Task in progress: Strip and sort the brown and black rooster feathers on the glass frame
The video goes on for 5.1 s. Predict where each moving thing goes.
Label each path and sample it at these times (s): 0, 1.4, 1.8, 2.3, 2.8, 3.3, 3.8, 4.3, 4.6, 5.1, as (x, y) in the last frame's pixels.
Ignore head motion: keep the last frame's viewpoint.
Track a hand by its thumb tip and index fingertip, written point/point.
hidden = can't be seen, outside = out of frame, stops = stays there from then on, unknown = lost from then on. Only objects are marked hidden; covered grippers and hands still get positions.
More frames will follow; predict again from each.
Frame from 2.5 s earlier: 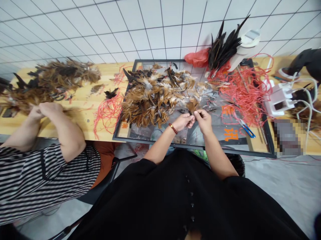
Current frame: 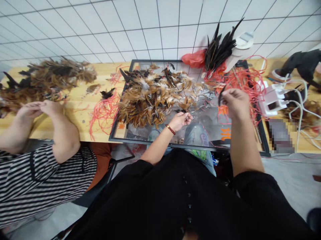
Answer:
small bunch of brown feathers: (185, 107) (190, 108) (176, 105) (169, 105) (179, 105) (176, 105) (177, 106) (183, 107) (185, 107) (187, 107)
single black feather: (221, 95) (190, 117) hidden hidden hidden hidden hidden hidden hidden hidden
left hand: (190, 113)/(190, 116) (192, 115)/(190, 117) (181, 110)/(181, 114) (172, 106)/(173, 112) (183, 110)/(182, 115) (179, 109)/(180, 114) (181, 109)/(181, 114) (185, 112)/(185, 116) (186, 113)/(185, 118) (187, 114)/(187, 118)
right hand: (223, 92)/(225, 94) (189, 116)/(192, 115) (189, 111)/(190, 111) (184, 107)/(185, 110) (183, 112)/(185, 114) (195, 99)/(195, 101) (193, 106)/(192, 106) (186, 115)/(185, 115) (189, 111)/(187, 111) (195, 100)/(197, 101)

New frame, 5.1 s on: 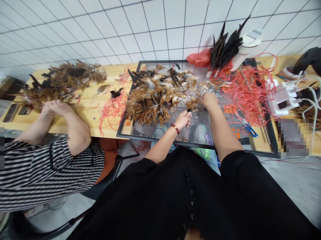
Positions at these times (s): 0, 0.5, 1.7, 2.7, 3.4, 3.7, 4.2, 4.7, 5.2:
small bunch of brown feathers: (191, 106) (188, 105) (180, 105) (186, 106) (181, 106) (183, 104) (186, 105) (190, 108) (187, 105)
left hand: (191, 113)/(190, 116) (189, 110)/(189, 114) (183, 107)/(182, 113) (186, 109)/(184, 114) (184, 109)/(183, 114) (184, 110)/(183, 114) (185, 109)/(186, 113) (190, 114)/(186, 119) (188, 110)/(186, 116)
right hand: (199, 99)/(201, 100) (194, 110)/(197, 109) (196, 106)/(198, 105) (186, 112)/(188, 112) (211, 89)/(210, 86) (219, 78)/(221, 79) (188, 106)/(193, 108) (210, 91)/(210, 93) (214, 87)/(214, 86)

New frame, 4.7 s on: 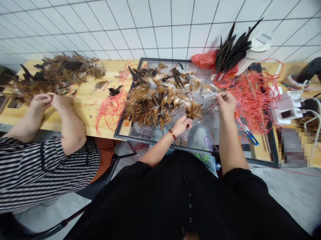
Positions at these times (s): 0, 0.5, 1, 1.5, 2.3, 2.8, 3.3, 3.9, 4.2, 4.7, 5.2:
small bunch of brown feathers: (192, 111) (189, 108) (189, 108) (188, 108) (186, 109) (189, 111) (198, 112) (191, 110) (192, 110) (192, 111) (195, 113)
left hand: (192, 117)/(188, 122) (190, 113)/(187, 120) (190, 113)/(187, 119) (190, 112)/(187, 119) (190, 114)/(190, 117) (193, 115)/(191, 120) (198, 121)/(196, 124) (192, 116)/(192, 118) (192, 116)/(193, 119) (192, 123)/(191, 126) (201, 117)/(199, 118)
right hand: (214, 95)/(214, 98) (217, 90)/(218, 89) (193, 105)/(191, 105) (221, 91)/(221, 91) (191, 111)/(191, 110) (196, 114)/(196, 112) (192, 119)/(197, 120) (190, 126)/(194, 105) (189, 123)/(195, 102) (195, 124)/(185, 117) (196, 117)/(194, 122)

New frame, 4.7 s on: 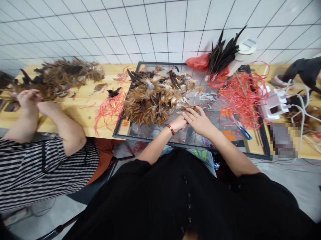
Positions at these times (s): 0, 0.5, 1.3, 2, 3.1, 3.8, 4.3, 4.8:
small bunch of brown feathers: (190, 109) (192, 111) (191, 118) (191, 121) (188, 120) (182, 117) (183, 119) (183, 121)
left hand: (189, 121)/(189, 123) (197, 114)/(196, 115) (196, 115)/(194, 119) (198, 116)/(196, 121) (188, 112)/(188, 112) (185, 108)/(184, 111) (185, 112)/(184, 115) (186, 113)/(185, 116)
right hand: (192, 122)/(183, 115) (193, 115)/(191, 120) (195, 117)/(189, 109) (198, 120)/(193, 111) (195, 116)/(195, 118) (216, 121)/(215, 121) (232, 107)/(232, 107) (226, 104)/(225, 104)

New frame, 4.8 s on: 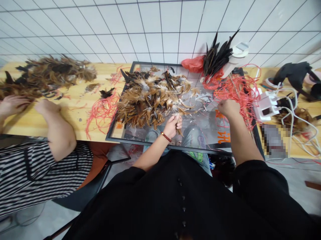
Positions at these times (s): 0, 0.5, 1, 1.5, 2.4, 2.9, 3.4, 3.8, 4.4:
small bunch of brown feathers: (178, 123) (182, 123) (187, 124) (181, 125) (190, 123) (188, 128) (189, 126) (194, 122) (185, 113)
piece of red string: (221, 104) (231, 108) (202, 114) (201, 115) (197, 119) (197, 119) (194, 120) (196, 119) (186, 112)
left hand: (181, 115)/(179, 118) (187, 113)/(186, 116) (196, 113)/(194, 118) (186, 113)/(185, 117) (195, 118)/(194, 123) (198, 120)/(196, 124) (191, 122)/(192, 127) (195, 122)/(194, 127) (183, 111)/(184, 114)
right hand: (219, 105)/(219, 105) (234, 90)/(237, 92) (212, 103)/(214, 107) (229, 106)/(229, 102) (197, 121)/(193, 113) (196, 117)/(195, 117) (195, 119)/(194, 121) (194, 118)/(195, 120) (185, 115)/(185, 118)

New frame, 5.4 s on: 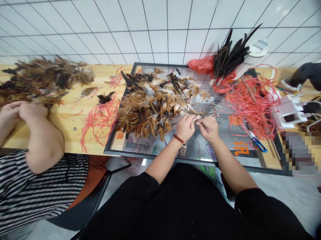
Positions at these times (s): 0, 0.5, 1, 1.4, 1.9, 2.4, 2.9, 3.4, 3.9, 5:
small bunch of brown feathers: (197, 119) (196, 119) (192, 118) (197, 123) (197, 118) (200, 123) (202, 123) (200, 120) (205, 123) (200, 121)
piece of red string: (197, 120) (198, 119) (195, 119) (199, 124) (200, 115) (206, 120) (203, 123) (203, 120) stops
left hand: (193, 119)/(197, 119) (192, 124)/(195, 124) (192, 118)/(194, 119) (198, 127)/(196, 126) (201, 113)/(198, 117) (205, 118)/(203, 119) (205, 127)/(202, 130) (208, 123)/(205, 125) (208, 121)/(203, 127) (204, 120)/(200, 121)
right hand: (196, 123)/(196, 125) (199, 123)/(197, 123) (195, 124)/(196, 125) (200, 126)/(199, 127) (205, 123)/(202, 113) (210, 118)/(207, 119) (202, 126)/(205, 126) (204, 124)/(203, 122) (206, 120)/(205, 121) (209, 122)/(207, 123)

